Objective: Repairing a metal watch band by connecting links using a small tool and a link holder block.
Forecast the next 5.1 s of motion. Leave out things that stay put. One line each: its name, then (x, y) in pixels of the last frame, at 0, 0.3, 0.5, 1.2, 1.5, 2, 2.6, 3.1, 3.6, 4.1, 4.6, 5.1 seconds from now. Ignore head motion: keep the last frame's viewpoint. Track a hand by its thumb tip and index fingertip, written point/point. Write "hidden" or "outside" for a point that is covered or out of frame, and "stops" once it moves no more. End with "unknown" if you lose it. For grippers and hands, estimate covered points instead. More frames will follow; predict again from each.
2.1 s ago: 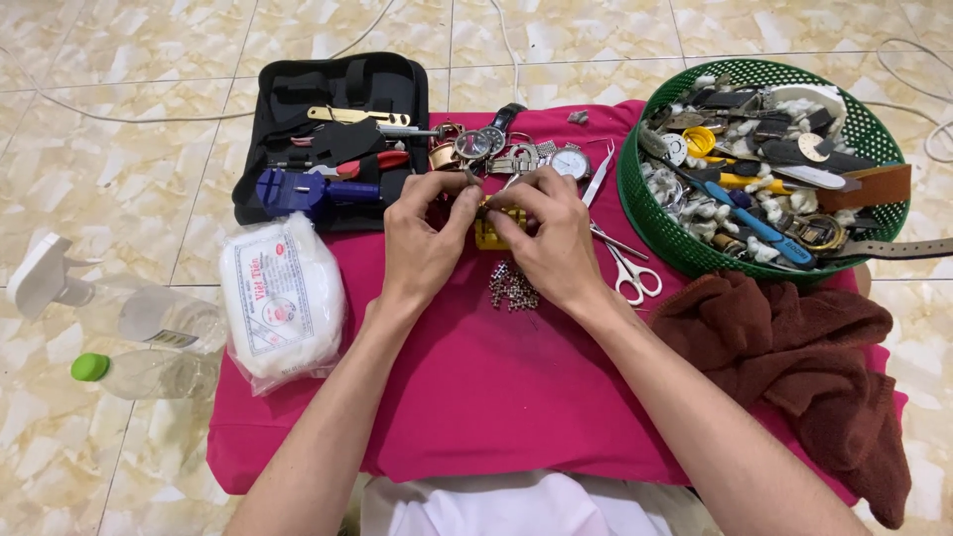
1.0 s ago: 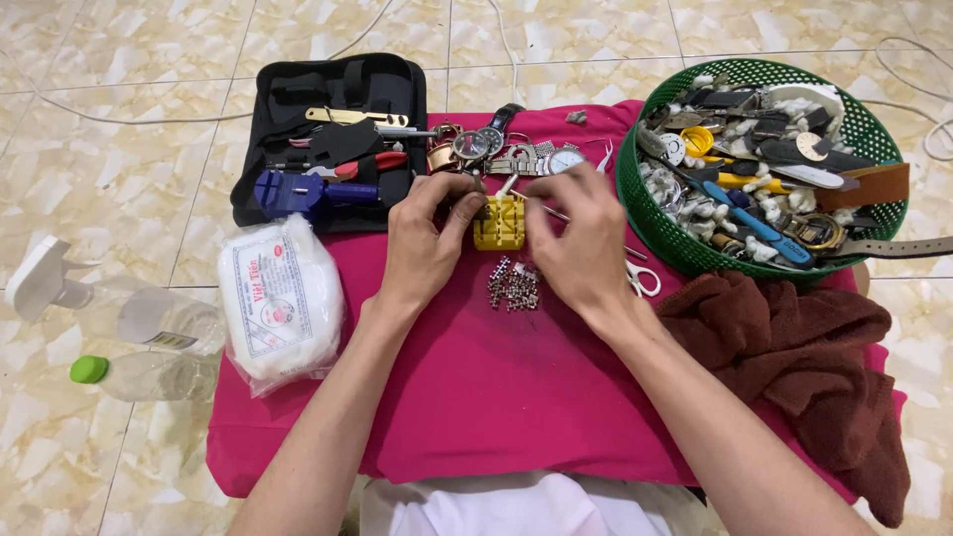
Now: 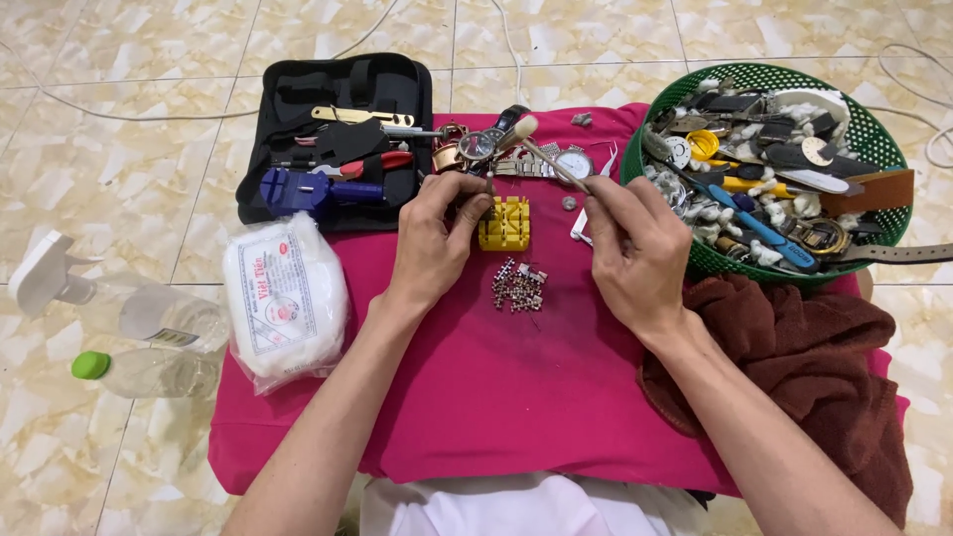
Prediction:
small watchmaker's hammer: (563, 170) (546, 188) (549, 187) (548, 206) (603, 235) stops
watch with metal link band: (482, 208) (483, 210) (483, 209) (479, 210) (473, 198) (468, 200) (477, 211) (460, 210) (470, 207) (448, 211) (462, 204) (485, 215)
thin metal pin punch: (490, 183) (489, 186) (489, 185) (484, 183) (459, 162) (446, 167) (462, 169) (447, 166) (444, 166) (407, 153) (398, 168) (430, 163)
left hand: (487, 194)/(491, 194) (487, 197)/(491, 197) (487, 198)/(491, 197) (487, 199)/(484, 196) (471, 175)/(465, 179) (468, 172)/(458, 176) (483, 187)/(472, 183) (455, 174)/(450, 174) (459, 173)/(452, 172) (410, 153)/(413, 155) (394, 162)/(404, 167) (438, 172)/(439, 167)
right hand: (591, 191)/(577, 178) (576, 202)/(562, 194) (581, 203)/(565, 193) (579, 218)/(578, 212) (528, 218)/(528, 208) (500, 215)/(498, 213) (522, 253)/(517, 240) (502, 225)/(502, 218) (503, 232)/(498, 204) (473, 240)/(469, 192) (510, 203)/(511, 196) (527, 222)/(529, 212)

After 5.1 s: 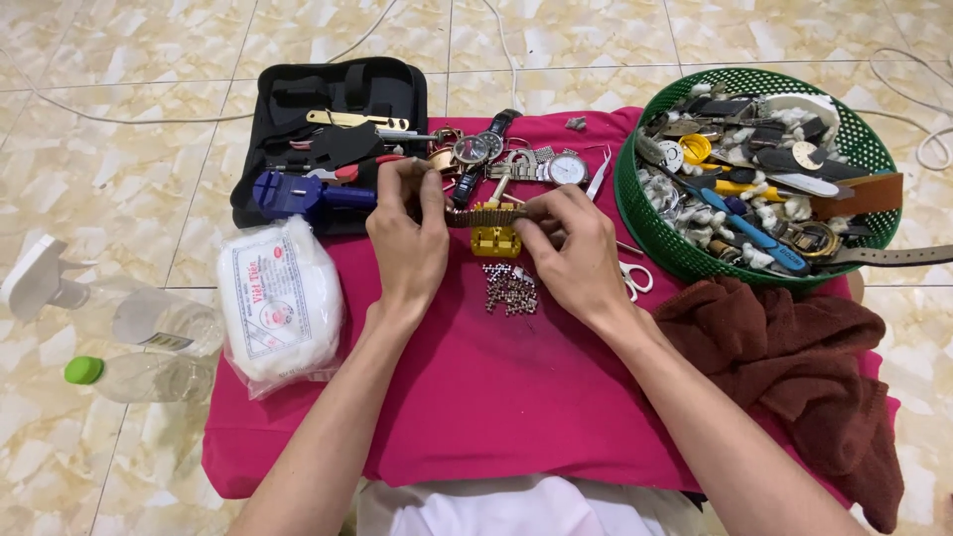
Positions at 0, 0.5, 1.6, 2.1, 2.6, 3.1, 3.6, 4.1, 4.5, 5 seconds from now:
small watchmaker's hammer: (512, 198) (512, 198) (512, 198) (512, 198) (512, 198) (547, 214) (556, 197) (583, 183) (573, 198) (557, 212)
watch with metal link band: (479, 217) (488, 219) (505, 216) (504, 216) (505, 215) (509, 218) (511, 220) (512, 218) (514, 219) (497, 214)
thin metal pin punch: (424, 165) (449, 174) (503, 184) (502, 181) (506, 181) (514, 189) (520, 191) (517, 190) (519, 192) (501, 184)
left hand: (432, 174)/(434, 169) (459, 187)/(455, 181) (509, 188)/(511, 183) (509, 187)/(511, 177) (513, 189)/(517, 178) (515, 198)/(521, 189) (518, 202)/(524, 191) (514, 201)/(522, 188) (515, 206)/(521, 195) (505, 197)/(509, 186)
right hand: (522, 224)/(524, 214) (531, 225)/(527, 214) (529, 218)/(525, 208) (527, 220)/(522, 208) (528, 222)/(521, 208) (555, 219)/(558, 209) (578, 217)/(572, 213) (611, 213)/(597, 199) (601, 218)/(588, 211) (583, 229)/(580, 223)

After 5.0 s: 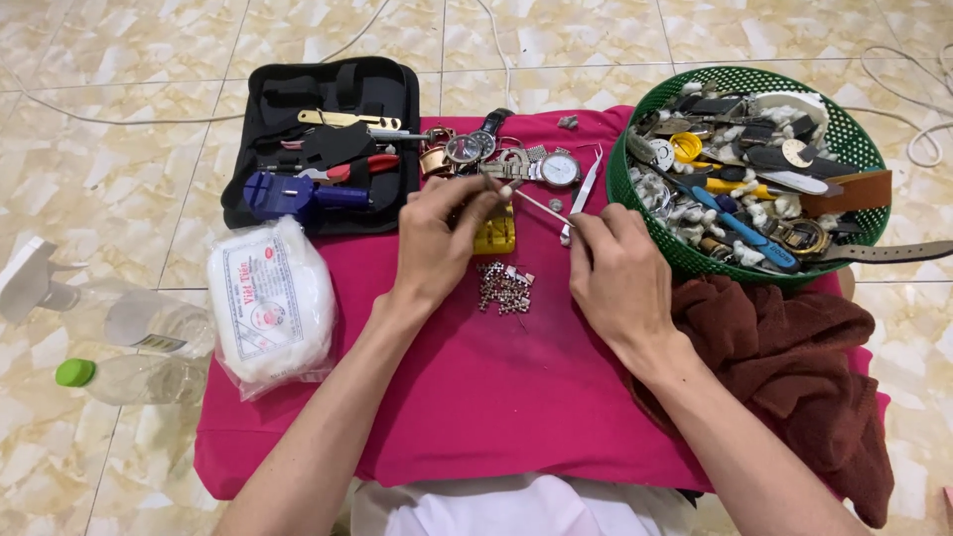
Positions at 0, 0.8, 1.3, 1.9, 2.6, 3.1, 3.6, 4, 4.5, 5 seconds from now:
small watchmaker's hammer: (548, 210) (518, 195) stops
watch with metal link band: (490, 213) (464, 200) (487, 213) (488, 219) (480, 222) (487, 211) (493, 217) (500, 217) stops
thin metal pin punch: (494, 183) (449, 162) (474, 177) (475, 177) (481, 175) (487, 165) (487, 174) (499, 178) (510, 190) (511, 189)
left hand: (498, 196)/(502, 185) (459, 172)/(464, 160) (486, 191)/(488, 182) (488, 190)/(488, 185) (494, 179)/(491, 182) (487, 161)/(490, 160) (496, 184)/(489, 181) (503, 189)/(504, 170) (510, 195)/(512, 182) (507, 194)/(511, 183)
right hand: (576, 227)/(574, 222) (514, 251)/(519, 251) (494, 226)/(502, 216) (506, 228)/(508, 225) (509, 231)/(511, 221) (511, 211)/(509, 203) (525, 221)/(519, 212) stops

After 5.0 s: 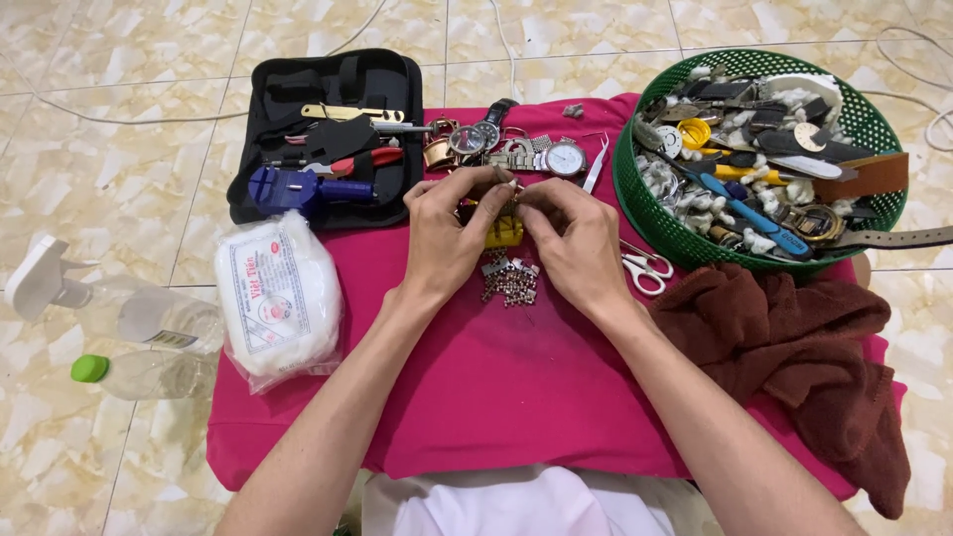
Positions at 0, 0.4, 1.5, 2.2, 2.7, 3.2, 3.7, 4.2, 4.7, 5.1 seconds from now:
small watchmaker's hammer: (521, 188) (521, 188) (552, 204) (578, 171) (576, 178) (566, 179) (523, 191) (615, 234) stops
watch with metal link band: (505, 211) (505, 212) (508, 213) (511, 211) (510, 212) (504, 213) (484, 195) (466, 194) stops
thin metal pin punch: (511, 182) (505, 178) (516, 181) (519, 180) (520, 181) (508, 178) (472, 156) (448, 149) (459, 152) (459, 151)
yellow link holder block: (505, 226) (505, 226) (505, 226) (505, 226) (505, 226) (505, 226) (505, 226) (505, 226) (479, 222) (481, 220)
pile of silver band links: (509, 278) (509, 278) (509, 278) (509, 278) (509, 278) (509, 278) (509, 278) (509, 278) (491, 284) (504, 297)
left hand: (507, 187)/(511, 175) (507, 185)/(513, 171) (516, 193)/(522, 179) (515, 196)/(523, 184) (515, 198)/(520, 185) (510, 198)/(514, 187) (480, 173)/(485, 166) (460, 163)/(467, 155) (469, 167)/(474, 159) (470, 167)/(475, 160)
right hand: (526, 211)/(515, 200) (529, 211)/(518, 203) (562, 218)/(568, 204) (608, 196)/(592, 179) (609, 196)/(594, 188) (597, 200)/(584, 192) (526, 211)/(525, 199) (518, 261)/(527, 261) (499, 272)/(487, 249) (499, 294)/(496, 278)

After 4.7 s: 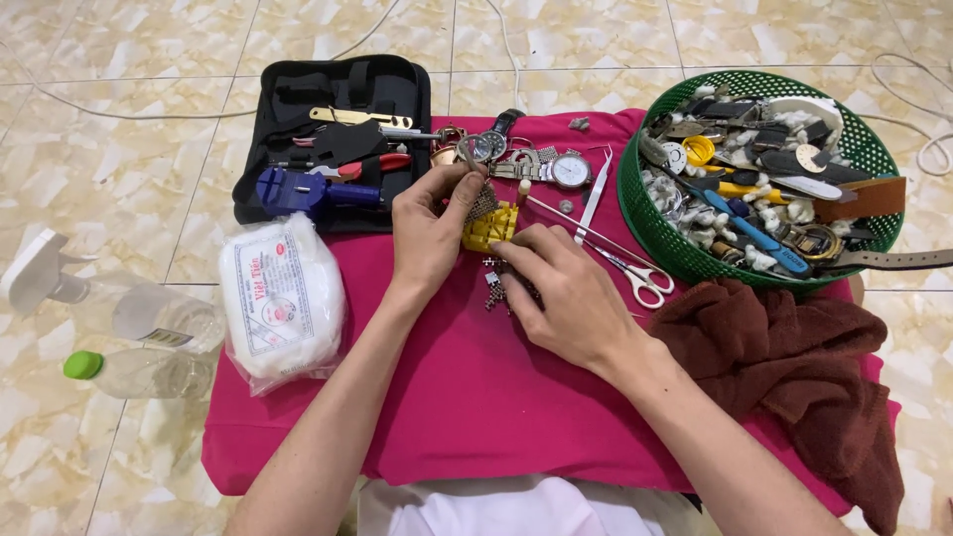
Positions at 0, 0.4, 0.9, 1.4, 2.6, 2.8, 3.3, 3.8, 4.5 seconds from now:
watch with metal link band: (481, 201) (481, 200) (485, 200) (489, 209) (497, 207) (503, 208) (513, 219) stops
thin metal pin punch: (469, 158) (469, 157) (475, 161) (482, 172) (485, 168) (494, 173) (507, 183) stops
yellow link holder block: (490, 228) (489, 225) (505, 228) (503, 231) (512, 236) stops
pile of silver band links: (497, 289) (510, 301) (519, 302) stops
left hand: (479, 173)/(484, 166) (480, 173)/(485, 166) (485, 178)/(488, 168) (485, 181)/(490, 176) (495, 175)/(494, 169) (509, 177)/(505, 170) (515, 195)/(510, 191) (518, 196)/(518, 185) (513, 193)/(522, 182)
right hand: (506, 277)/(495, 255) (505, 299)/(503, 283) (514, 249)/(512, 197) (520, 210)/(524, 208) (521, 206)/(520, 197) (530, 208)/(529, 202) (544, 222)/(537, 217) stops

